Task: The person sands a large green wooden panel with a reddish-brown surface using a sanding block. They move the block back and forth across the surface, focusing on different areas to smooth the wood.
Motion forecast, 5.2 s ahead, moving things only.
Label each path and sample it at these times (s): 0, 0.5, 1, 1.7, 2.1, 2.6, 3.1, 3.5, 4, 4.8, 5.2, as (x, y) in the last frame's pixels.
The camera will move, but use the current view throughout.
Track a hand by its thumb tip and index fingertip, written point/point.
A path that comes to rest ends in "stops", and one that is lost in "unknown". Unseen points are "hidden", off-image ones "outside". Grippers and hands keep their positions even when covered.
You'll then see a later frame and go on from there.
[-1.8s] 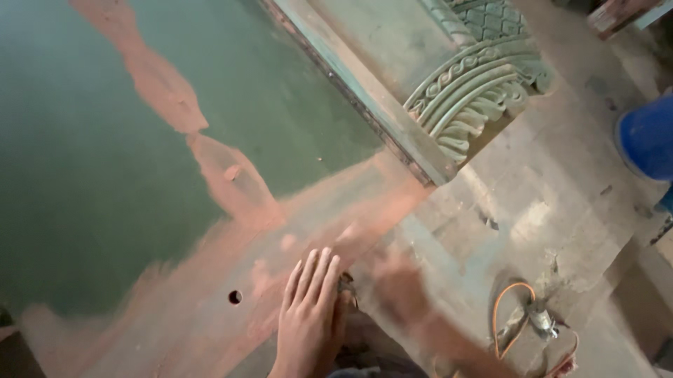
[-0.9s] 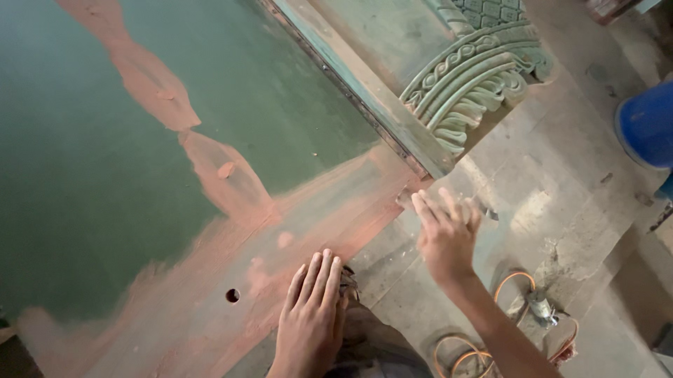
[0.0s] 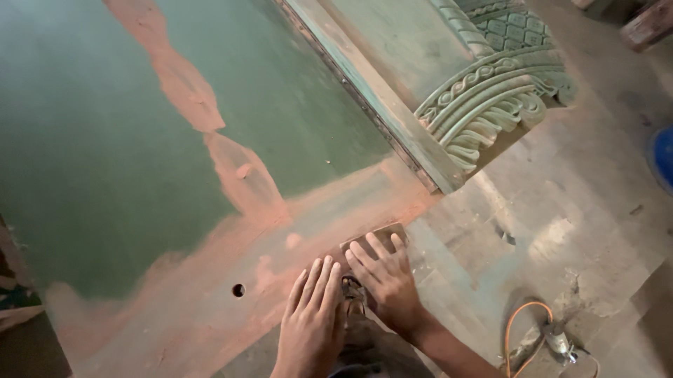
brown sandpaper sanding block: (373, 242) (381, 233) (362, 266) (412, 204) (359, 220) (361, 193) (297, 199) (296, 202) (262, 243) (260, 268) (258, 268)
left hand: (345, 300)/(334, 263) (343, 306)/(333, 270) (333, 319)/(324, 280) (295, 339)/(280, 302) (246, 351)/(222, 316) (236, 349)/(204, 311) (235, 342)/(199, 305) (232, 335)/(201, 295) (232, 328)/(207, 292) (230, 317)/(206, 282) (232, 317)/(210, 280)
right hand: (367, 272)/(353, 251) (378, 261)/(363, 240) (379, 270)/(365, 264) (407, 224)/(395, 209) (344, 244)/(336, 216) (332, 222)/(337, 190) (270, 227)/(269, 205) (268, 227)/(268, 196) (251, 276)/(246, 250) (247, 308)/(243, 270) (244, 306)/(239, 268)

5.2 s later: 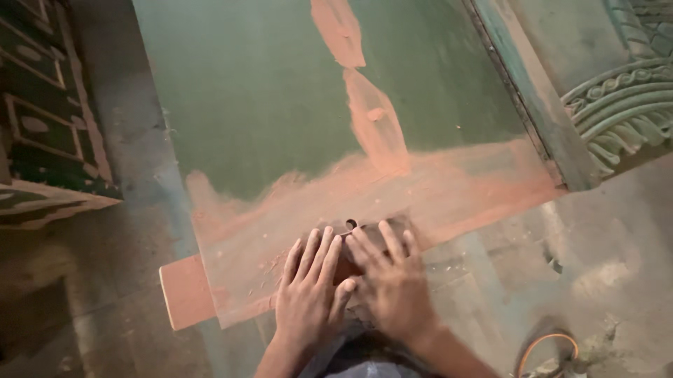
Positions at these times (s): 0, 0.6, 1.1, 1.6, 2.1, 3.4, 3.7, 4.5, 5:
brown sandpaper sanding block: (379, 237) (395, 227) (390, 221) (437, 214) (424, 238) (416, 243) (426, 245) (392, 231) (420, 202)
right hand: (360, 269)/(361, 232) (363, 269)/(366, 227) (357, 263)/(360, 218) (396, 245)/(405, 208) (392, 261)/(397, 224) (380, 268)/(389, 233) (409, 272)/(408, 231) (389, 258)/(369, 220) (416, 234)/(394, 188)

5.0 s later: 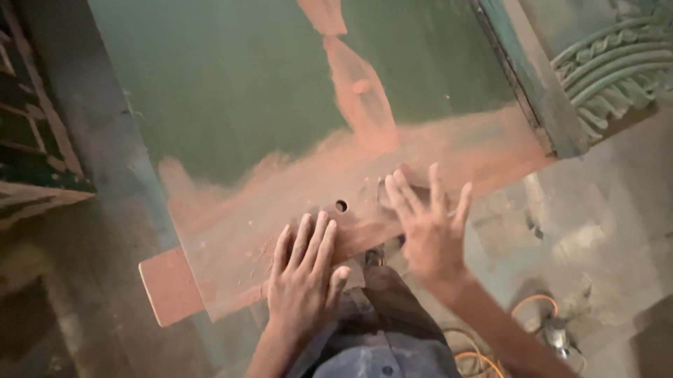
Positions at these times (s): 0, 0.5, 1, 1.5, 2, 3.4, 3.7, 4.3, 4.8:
brown sandpaper sanding block: (412, 195) (456, 150) (499, 133) (530, 136) (429, 221) (316, 213) (367, 201) (323, 243) (455, 224)
left hand: (348, 270)/(330, 227) (298, 269)/(269, 229) (297, 264)/(261, 228) (296, 264)/(262, 229) (305, 264)/(270, 229) (234, 319)/(218, 286) (194, 320)/(182, 278) (247, 312)/(236, 267) (242, 307)/(251, 266)
right hand: (407, 228)/(385, 181) (408, 182)/(421, 143) (440, 151)/(453, 110) (491, 156)/(516, 112) (401, 249)/(396, 226) (295, 238)/(280, 208) (348, 226)/(349, 188) (302, 265)/(301, 234) (454, 247)/(466, 223)

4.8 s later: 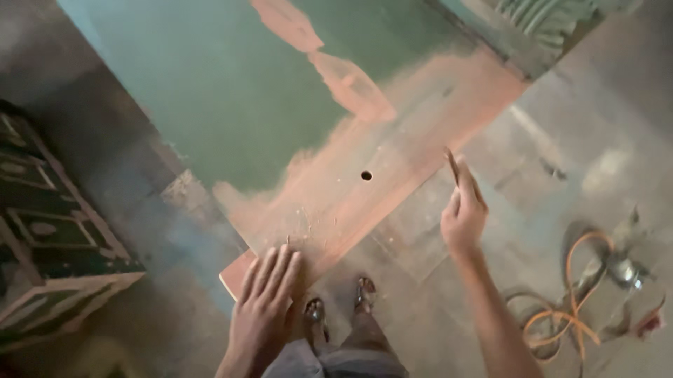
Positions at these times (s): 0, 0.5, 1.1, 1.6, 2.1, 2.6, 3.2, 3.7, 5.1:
brown sandpaper sanding block: (452, 166) (311, 287) (328, 262) (330, 260) (323, 317) (306, 310) (264, 193) (379, 166) (494, 64)
left hand: (296, 296)/(292, 255) (286, 282)/(287, 237) (289, 269)/(295, 232) (297, 272)/(299, 234) (295, 286)/(298, 246) (296, 304)/(287, 302) (243, 173)/(250, 153) (253, 75)/(268, 53) (382, 8)/outside
right hand: (459, 187)/(461, 160) (296, 299)/(315, 264) (327, 274)/(336, 250) (311, 268)/(347, 251) (331, 331)/(341, 307) (316, 316)/(320, 297) (291, 204)/(304, 182) (373, 161)/(387, 147) (478, 49)/(499, 40)

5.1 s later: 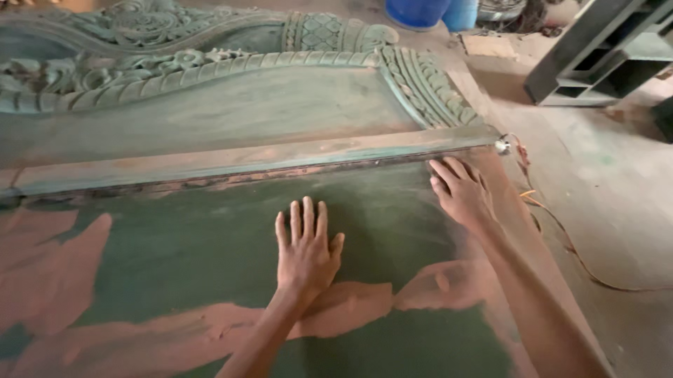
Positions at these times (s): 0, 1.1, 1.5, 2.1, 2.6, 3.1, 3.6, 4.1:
brown sandpaper sanding block: (452, 176) (349, 190) (161, 207) (119, 214) (157, 211) (186, 202) (133, 208) (73, 212)
left hand: (338, 235)/(318, 202) (259, 264)/(251, 229) (93, 259)/(73, 222) (68, 251)/(52, 220) (7, 253)/(7, 218) outside outside (2, 252)/outside
right hand: (425, 178)/(427, 159) (318, 198)/(329, 171) (126, 225)/(128, 196) (93, 221)/(78, 203) (121, 223)/(130, 192) (159, 203)/(162, 181) (104, 218)/(97, 192) (44, 245)/(35, 208)

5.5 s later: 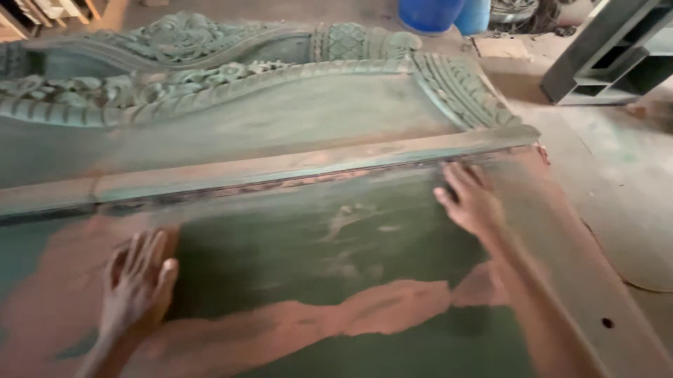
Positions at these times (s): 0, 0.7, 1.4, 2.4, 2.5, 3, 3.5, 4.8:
brown sandpaper sanding block: (465, 184) (193, 225) (63, 236) (37, 250) (112, 242) (132, 246) (92, 259) (11, 272)
left hand: (173, 265)/(164, 234) (56, 252)/(52, 225) outside outside outside outside outside/(1, 232) (67, 275)/(33, 247)
right hand: (441, 191)/(450, 168) (161, 253)/(162, 218) (44, 254)/(42, 222) (7, 269)/(4, 235) (82, 251)/(92, 236) (105, 244)/(105, 212) (62, 270)/(78, 240) (187, 270)/(204, 241)

